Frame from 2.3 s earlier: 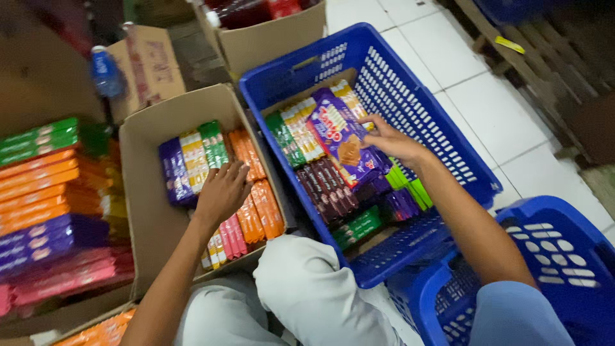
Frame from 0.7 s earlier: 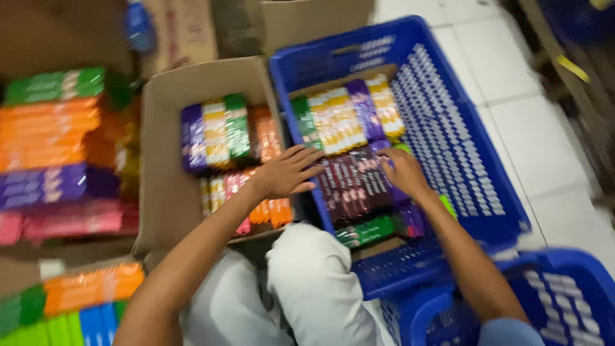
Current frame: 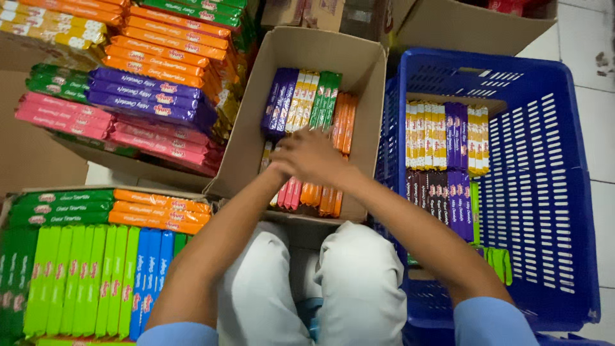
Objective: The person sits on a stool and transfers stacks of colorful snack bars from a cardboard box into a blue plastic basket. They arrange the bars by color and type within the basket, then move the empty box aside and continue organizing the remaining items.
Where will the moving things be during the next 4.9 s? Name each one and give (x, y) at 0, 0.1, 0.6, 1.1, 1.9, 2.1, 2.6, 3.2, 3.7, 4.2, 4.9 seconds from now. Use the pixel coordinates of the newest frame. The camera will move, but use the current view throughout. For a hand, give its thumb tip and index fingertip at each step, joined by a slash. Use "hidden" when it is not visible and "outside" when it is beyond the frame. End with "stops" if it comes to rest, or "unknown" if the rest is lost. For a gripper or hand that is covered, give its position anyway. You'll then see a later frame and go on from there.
stack of green wafer packs: (326, 100) (326, 100) (324, 105) (326, 117) (385, 133) (462, 159) (506, 201) (490, 206) (486, 208) stops
left hand: (303, 153)/(299, 153) (308, 158)/(310, 151) (264, 136)/(261, 122) (260, 138)/(257, 125) (314, 150)/(307, 142) (365, 168)/(371, 153) (392, 193)/(422, 195) (397, 190)/(416, 195) (402, 191)/(418, 194) (397, 191)/(413, 194) (315, 153)/(328, 143)
right hand: (267, 176)/(268, 166) (288, 145)/(293, 140) (300, 120)/(340, 111) (304, 140)/(341, 119) (402, 132)/(393, 134) (486, 178)/(484, 154) (494, 224)/(523, 209) (493, 218)/(504, 206) (497, 233)/(495, 210) (489, 227)/(491, 210) (477, 177)/(474, 180)

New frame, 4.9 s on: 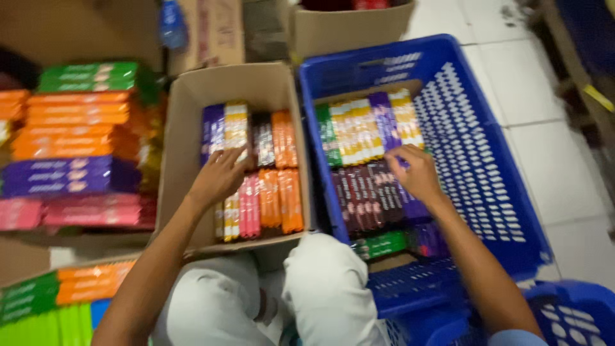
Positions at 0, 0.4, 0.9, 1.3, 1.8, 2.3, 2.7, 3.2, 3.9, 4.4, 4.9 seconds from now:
stack of yellow-white wafer packs: (235, 128) (235, 128) (238, 132) (245, 142) (249, 145) (360, 124) (350, 136) (328, 128) stops
stack of purple wafer packs: (212, 132) (212, 132) (212, 132) (212, 132) (212, 132) (212, 132) (212, 132) (212, 132) (212, 132) (213, 140) (222, 140)
left hand: (243, 179)/(252, 166) (205, 177)/(199, 158) (197, 175)/(192, 161) (193, 175)/(190, 164) (201, 172)/(197, 161) (282, 174)/(293, 154) (299, 176)/(321, 154) (298, 174)/(319, 154) (241, 168)/(247, 152) (193, 174)/(188, 160) (188, 174)/(184, 166)
right hand: (390, 161)/(389, 164) (241, 154)/(246, 142) (221, 157)/(250, 138) (228, 169)/(259, 141) (231, 154)/(253, 145) (350, 147)/(370, 122) (334, 146)/(361, 132) (332, 139)/(339, 129) (279, 122)/(276, 120) (199, 159)/(230, 143) (209, 167)/(232, 141)

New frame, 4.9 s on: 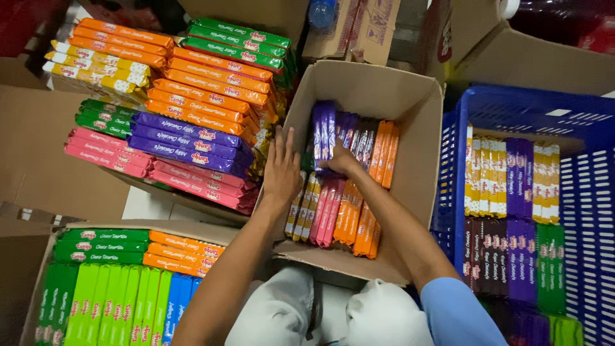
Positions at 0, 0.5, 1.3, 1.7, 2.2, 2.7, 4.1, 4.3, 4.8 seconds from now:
stack of purple wafer packs: (325, 136) (332, 143) (526, 180) (514, 185) (485, 165) stops
left hand: (296, 169)/(294, 159) (295, 167)/(291, 159) (408, 204)/(422, 189) (426, 223)/(478, 215) (419, 221)/(469, 214) (415, 219)/(466, 211) (325, 255)/(316, 247) (322, 262)/(313, 254) (319, 250)/(308, 244)
right hand: (310, 164)/(337, 140) (319, 164)/(347, 136) (556, 211)/(562, 177) (507, 202)/(541, 178) (502, 185)/(511, 173) (501, 180)/(510, 170) (350, 209)/(385, 203) (358, 211)/(386, 197) (357, 201)/(387, 188)

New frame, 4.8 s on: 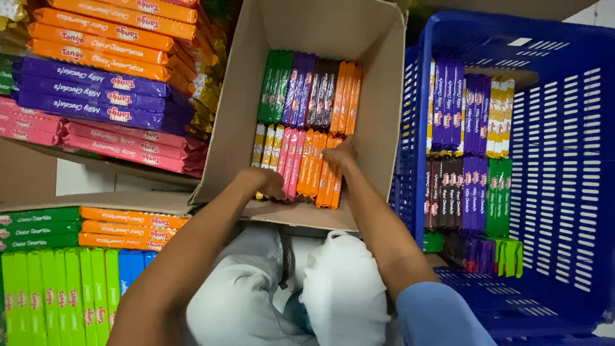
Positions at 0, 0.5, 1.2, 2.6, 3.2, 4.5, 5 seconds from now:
stack of orange wafer packs: (332, 174) (332, 174) (320, 162) (528, 129) (476, 106) stops
left hand: (285, 207)/(274, 202) (282, 190)/(276, 181) (260, 147)/(261, 139) (387, 171)/(433, 153) (383, 172)/(433, 158) (283, 143)/(289, 127) (253, 140)/(251, 132)
right hand: (321, 152)/(352, 136) (317, 157)/(344, 141) (304, 154)/(312, 125) (540, 133)/(548, 133) (490, 105)/(497, 100) (336, 117)/(344, 119) (295, 154)/(328, 142)

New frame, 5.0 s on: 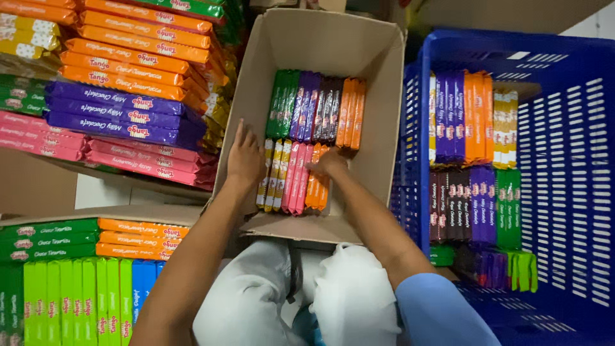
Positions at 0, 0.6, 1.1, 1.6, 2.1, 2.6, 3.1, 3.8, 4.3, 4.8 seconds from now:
stack of orange wafer packs: (318, 179) (326, 180) (331, 184) (405, 121) (579, 147) (519, 128) (506, 124) (506, 116) stops
left hand: (261, 160)/(259, 153) (253, 166)/(254, 152) (257, 163)/(257, 153) (310, 158)/(313, 146) (434, 208)/(463, 188) (436, 211)/(455, 191) (439, 211)/(456, 191) (428, 206)/(448, 188) (299, 165)/(299, 153) (264, 164)/(260, 156)
right hand: (302, 173)/(334, 160) (308, 189)/(337, 167) (310, 183)/(335, 166) (409, 138)/(428, 113) (587, 160)/outside (524, 136)/(548, 129) (533, 138)/(520, 143) (547, 125)/(540, 123) (333, 135)/(337, 141) (286, 185)/(308, 182)

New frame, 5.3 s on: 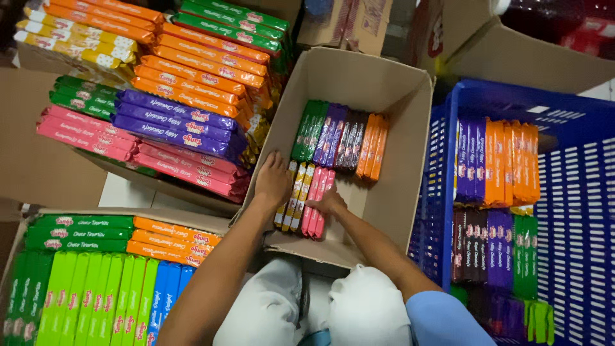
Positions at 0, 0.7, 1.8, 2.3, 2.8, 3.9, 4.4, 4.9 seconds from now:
stack of pink wafer packs: (318, 203) (341, 193) (573, 183) (552, 171) (550, 168) (562, 163) stops
stack of yellow-white wafer packs: (295, 197) (295, 197) (295, 197) (295, 197) (295, 197) (295, 197) (304, 192) (311, 198)
left hand: (289, 178)/(285, 173) (291, 176)/(286, 171) (454, 240)/(475, 218) (451, 238)/(470, 217) (451, 238)/(466, 215) (305, 170)/(303, 161) (292, 177)/(293, 165) (289, 178)/(289, 169)
right hand: (301, 205)/(332, 191) (326, 194)/(349, 179) (573, 186)/(592, 178) (573, 192)/(557, 190) (581, 199)/(566, 195) (349, 189)/(344, 178) (307, 194)/(302, 190) (309, 199)/(302, 194)

